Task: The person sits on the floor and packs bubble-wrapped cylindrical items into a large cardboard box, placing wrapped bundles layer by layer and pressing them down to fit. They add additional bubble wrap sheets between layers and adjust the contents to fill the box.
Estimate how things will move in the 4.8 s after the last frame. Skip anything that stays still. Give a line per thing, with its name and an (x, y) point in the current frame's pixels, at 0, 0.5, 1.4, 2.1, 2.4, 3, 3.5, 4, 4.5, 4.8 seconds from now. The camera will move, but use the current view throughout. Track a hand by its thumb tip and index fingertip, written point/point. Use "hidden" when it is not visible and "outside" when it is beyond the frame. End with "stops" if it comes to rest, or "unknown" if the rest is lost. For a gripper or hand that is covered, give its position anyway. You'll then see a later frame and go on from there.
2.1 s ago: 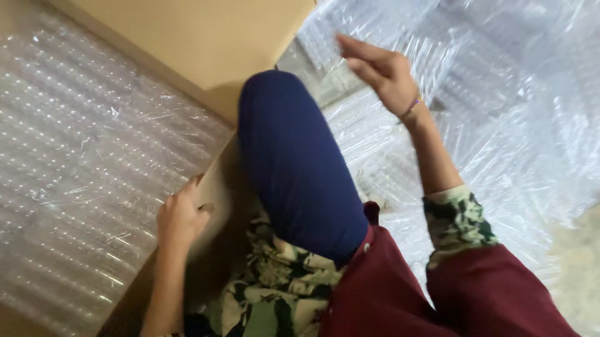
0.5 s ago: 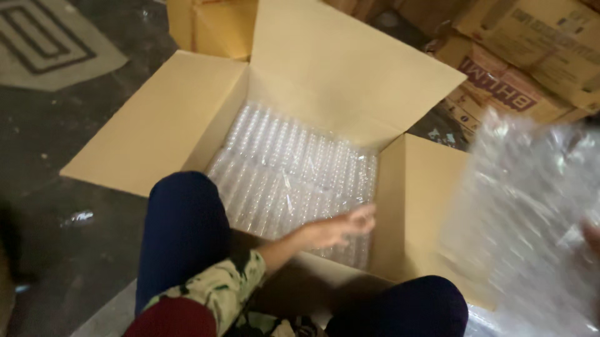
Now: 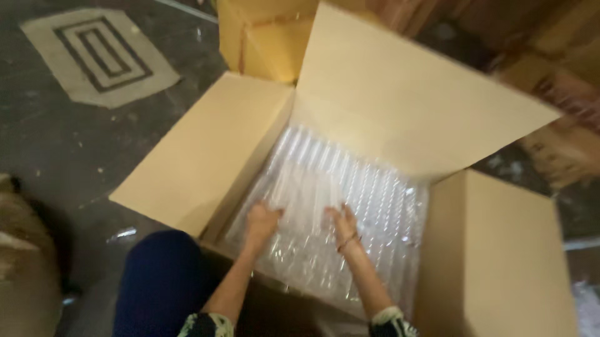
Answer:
clear wrapped pack of tubes: (300, 206) (298, 156) hidden (301, 151) stops
clear wrapped pack of tubes: hidden hidden hidden outside outside (317, 242) (280, 228) (279, 218) (267, 217) (252, 203)
left hand: (282, 209)/(268, 205) (284, 177)/(272, 154) (328, 298)/(339, 271) (334, 305)/(339, 281) (380, 264)/(376, 278) (304, 207)/(297, 184) (271, 200)/(265, 191) (261, 203)/(261, 180) (233, 238)/(250, 204) (221, 222)/(239, 197)
right hand: (329, 203)/(336, 193) (309, 158)/(328, 157) outside outside outside (349, 217)/(351, 211) (302, 214)/(315, 206) (285, 222)/(308, 210) (272, 238)/(289, 223) (265, 247)/(276, 227)

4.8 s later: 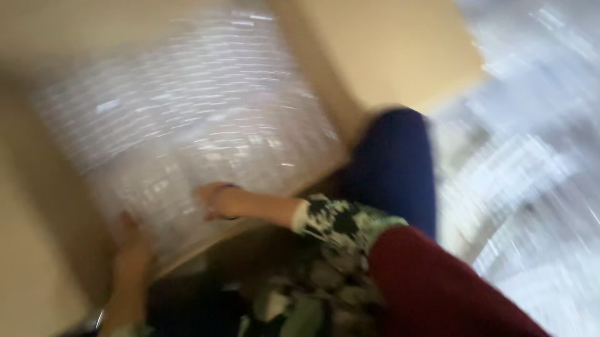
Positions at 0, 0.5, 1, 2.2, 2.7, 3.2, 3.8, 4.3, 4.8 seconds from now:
clear wrapped pack of tubes: hidden (524, 172) (475, 164) (196, 76) (184, 76) (173, 67) stops
clear wrapped pack of tubes: hidden hidden hidden hidden hidden (470, 172) (470, 158) (498, 30) (266, 167)
left hand: (154, 240)/(137, 207) (216, 231)/(216, 201) (210, 229)/(209, 202) (173, 84)/(136, 78) (165, 97)/(137, 78) (285, 166)/(281, 140) (288, 176)/(291, 154) (266, 87)/(318, 90) (222, 145)/(206, 135)
right hand: (202, 221)/(192, 195) (475, 149)/(481, 136) (463, 174)/(487, 183) (216, 64)/(228, 56) (205, 68)/(210, 41) (460, 90)/(461, 78) (459, 166)/(468, 169) (500, 106)/(546, 57) (267, 122)/(263, 93)

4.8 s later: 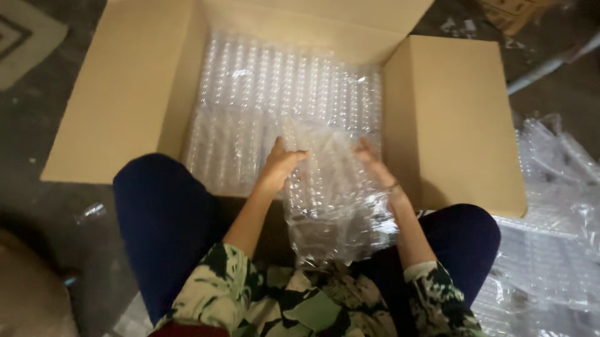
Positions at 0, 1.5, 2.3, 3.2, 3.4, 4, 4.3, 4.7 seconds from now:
clear wrapped pack of tubes: (333, 187) (300, 164) (298, 140) stops
clear wrapped pack of tubes: hidden hidden (481, 297) (481, 160) (396, 158) (366, 92) stops
left hand: (309, 151)/(297, 138) (263, 187)/(264, 159) (295, 216)/(304, 192) (408, 118)/(409, 130) (379, 142)/(360, 123) (352, 93)/(340, 70) (347, 98)/(341, 78) (347, 98)/(339, 80)
right hand: (352, 157)/(358, 137) (304, 191)/(323, 158) (469, 303)/(474, 321) (544, 172)/(583, 151) (426, 143)/(438, 124) (382, 91)/(394, 67) (386, 90)/(388, 71) (384, 100)/(385, 76)

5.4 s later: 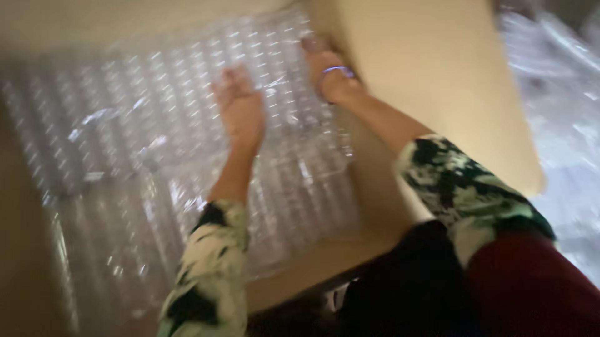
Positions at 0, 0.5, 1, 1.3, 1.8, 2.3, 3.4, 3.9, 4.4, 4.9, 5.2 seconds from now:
clear wrapped pack of tubes: hidden hidden outside outside outside (347, 220) (320, 191) (318, 189) (323, 187) (345, 202) (343, 203)
left hand: (258, 85)/(240, 50) (280, 251)/(294, 219) (237, 222)/(253, 209) (273, 235)/(297, 208) (354, 193)/(376, 186) (299, 168)/(296, 144) (313, 219)/(300, 179) (323, 167)/(322, 143) (347, 115)/(349, 104) (353, 107)/(352, 105) (349, 112)/(348, 113)
right hand: (306, 74)/(292, 32) (466, 234)/(471, 219) outside outside outside (423, 201)/(415, 193) (361, 189)/(349, 166) (360, 193)/(351, 165) (359, 225)/(369, 179) (384, 222)/(394, 186) (384, 230)/(390, 198)

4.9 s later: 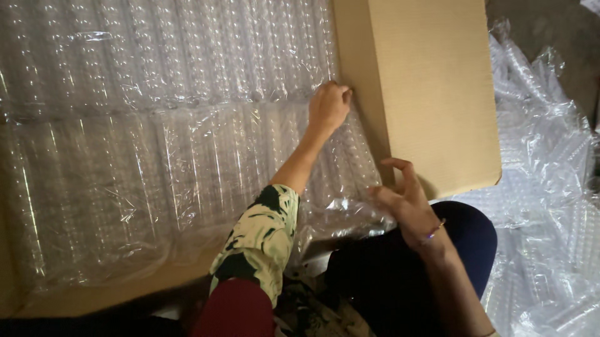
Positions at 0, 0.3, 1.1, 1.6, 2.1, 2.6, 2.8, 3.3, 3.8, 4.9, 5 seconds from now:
clear wrapped pack of tubes: (339, 173) (337, 174) (322, 159) (312, 157) (302, 145) stops
clear wrapped pack of tubes: hidden hidden hidden hidden (450, 270) (450, 270) (445, 270) (561, 246) (355, 238) (73, 32) (75, 30)
left hand: (352, 88)/(351, 86) (347, 92)/(345, 93) (311, 147)/(303, 103) (292, 189)/(285, 130) (281, 199)/(275, 136) (271, 230)/(282, 191) (267, 226)/(276, 189) (320, 159)/(331, 160) (301, 216)/(282, 168) (88, 39)/outside (88, 21)/outside
right hand: (374, 193)/(384, 164) (373, 200)/(379, 174) (361, 195)/(376, 177) (349, 181)/(349, 177) (332, 181)/(335, 166) (436, 275)/(456, 289) (420, 275)/(428, 282) (533, 268)/(546, 253) (418, 144)/(438, 94) (136, 64)/(150, 19) (137, 65)/(152, 19)

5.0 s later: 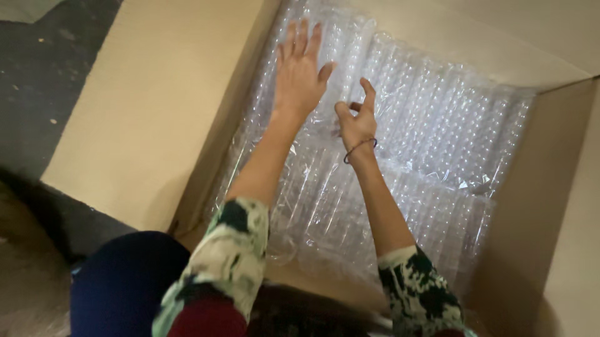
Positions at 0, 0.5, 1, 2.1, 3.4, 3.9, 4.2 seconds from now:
clear wrapped pack of tubes: (323, 70) (315, 82) (319, 67) hidden (299, 49) stops
clear wrapped pack of tubes: hidden hidden hidden outside hidden (293, 250) (266, 203)
left hand: (329, 65)/(314, 26) (323, 41)/(310, 12) unknown
right hand: (338, 104)/(366, 78) (329, 97)/(367, 74) (327, 88)/(367, 53) outside unknown

